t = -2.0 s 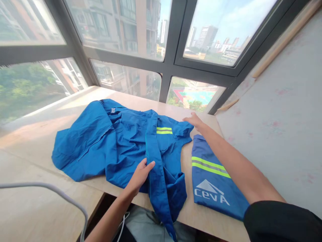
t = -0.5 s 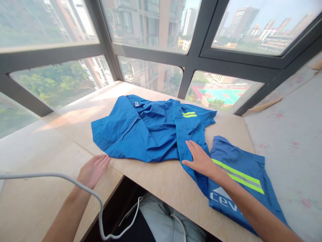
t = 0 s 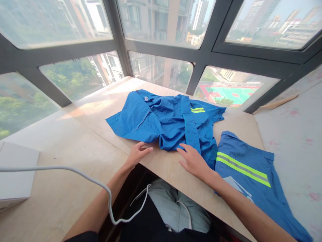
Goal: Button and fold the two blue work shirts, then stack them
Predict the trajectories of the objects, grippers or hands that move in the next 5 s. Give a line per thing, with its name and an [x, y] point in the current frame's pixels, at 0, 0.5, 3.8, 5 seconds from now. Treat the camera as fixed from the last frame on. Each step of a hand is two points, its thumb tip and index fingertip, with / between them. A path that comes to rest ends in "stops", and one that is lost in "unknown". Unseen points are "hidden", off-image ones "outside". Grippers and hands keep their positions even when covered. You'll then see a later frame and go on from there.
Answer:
bright blue button-up work shirt: [166, 122] [164, 120] [169, 132] [164, 133]
left hand: [154, 148]/[151, 146] [145, 128]/[140, 132] [175, 168]/[177, 171] [154, 129]/[155, 125]
right hand: [181, 160]/[177, 150] [184, 148]/[179, 139] unknown

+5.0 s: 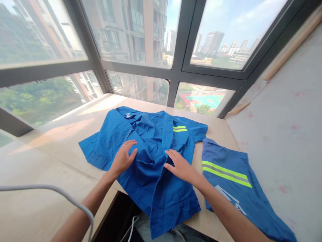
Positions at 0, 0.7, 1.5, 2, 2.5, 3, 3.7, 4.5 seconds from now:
bright blue button-up work shirt: [148, 151] [147, 150] [148, 149] [148, 150] [154, 148] [153, 150] [161, 152] [163, 151]
left hand: [137, 149]/[138, 144] [118, 153]/[116, 149] [88, 143]/[87, 145] [120, 138]/[120, 135] [151, 163]/[156, 156] [152, 171]/[159, 165] [173, 181]/[179, 175] [130, 127]/[127, 130]
right hand: [165, 165]/[164, 151] [165, 147]/[167, 136] [163, 144]/[165, 136] [163, 147]/[165, 139] [128, 133]/[132, 122] [120, 132]/[124, 130] [169, 122]/[174, 125] [174, 130]/[173, 132]

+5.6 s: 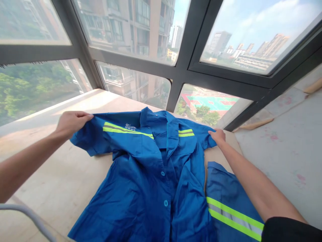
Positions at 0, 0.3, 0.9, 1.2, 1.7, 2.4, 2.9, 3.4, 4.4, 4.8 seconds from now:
bright blue button-up work shirt: [156, 171] [146, 171] [146, 168] [149, 166] [146, 164] [145, 168] [144, 172] [146, 170] [145, 180] [148, 176]
left hand: [95, 115]/[93, 118] [101, 106]/[94, 103] [137, 127]/[141, 120] [136, 120]/[137, 121] [144, 122]/[141, 111] [137, 191]/[147, 178] [131, 224]/[131, 195] [126, 216]/[126, 197] [81, 217]/[85, 202] [90, 186]/[89, 180]
right hand: [209, 131]/[211, 131] [205, 134]/[208, 130] [170, 128]/[172, 128] [171, 120]/[173, 121] [158, 131]/[157, 126] [156, 155]/[150, 150] [152, 202]/[148, 189] [161, 203]/[149, 193] [156, 219]/[139, 210] [133, 177]/[135, 163]

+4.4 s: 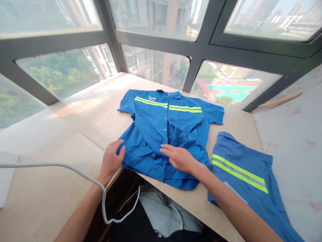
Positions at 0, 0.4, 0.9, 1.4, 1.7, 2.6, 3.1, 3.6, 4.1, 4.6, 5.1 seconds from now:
bright blue button-up work shirt: [164, 134] [165, 136] [160, 138] [162, 137] [162, 134] [159, 132] [160, 133] [162, 133] [162, 132] [159, 128] [161, 129]
left hand: [125, 147]/[125, 142] [127, 135]/[125, 133] [112, 148]/[109, 154] [128, 122]/[126, 122] [129, 118]/[130, 120] [117, 132]/[116, 135] [157, 163]/[160, 159] [161, 177]/[164, 168] [159, 178]/[161, 172] [156, 174]/[158, 174] [154, 172]/[156, 174]
right hand: [171, 157]/[159, 151] [154, 134]/[155, 126] [158, 122]/[164, 118] [164, 107]/[166, 109] [166, 104]/[166, 105] [155, 134]/[150, 133] [169, 165]/[160, 163] [173, 173]/[169, 175] [175, 171]/[169, 171] [174, 169]/[171, 169] [172, 169]/[167, 170]

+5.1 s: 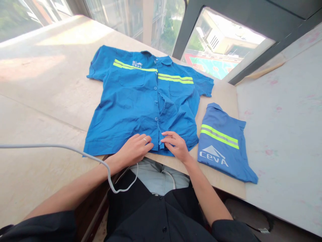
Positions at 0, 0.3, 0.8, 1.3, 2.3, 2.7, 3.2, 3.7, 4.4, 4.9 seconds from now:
left hand: [147, 147]/[149, 148] [150, 145]/[151, 147] [151, 148]/[155, 148] [150, 147]/[155, 147] [153, 145]/[153, 145] [151, 146]/[142, 152] [151, 152]/[147, 158] [157, 145]/[154, 153] [161, 144]/[160, 149] [156, 146]/[161, 150]
right hand: [166, 141]/[161, 143] [163, 144]/[159, 146] [158, 144]/[155, 146] [161, 144]/[157, 145] [159, 143]/[155, 144] [159, 143]/[155, 144] [160, 145]/[156, 145] [163, 145]/[161, 147] [165, 140]/[164, 140] [165, 139]/[162, 139]

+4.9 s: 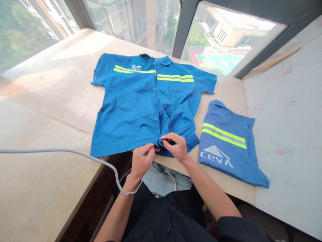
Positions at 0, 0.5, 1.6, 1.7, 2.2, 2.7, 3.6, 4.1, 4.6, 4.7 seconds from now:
left hand: [154, 147]/[159, 150] [158, 142]/[159, 143] [157, 142]/[158, 146] [157, 143]/[158, 147] [156, 145]/[159, 146] [157, 144]/[159, 145] [158, 144]/[159, 143] [159, 143]/[160, 142] [162, 139]/[160, 139] [160, 137]/[159, 138]

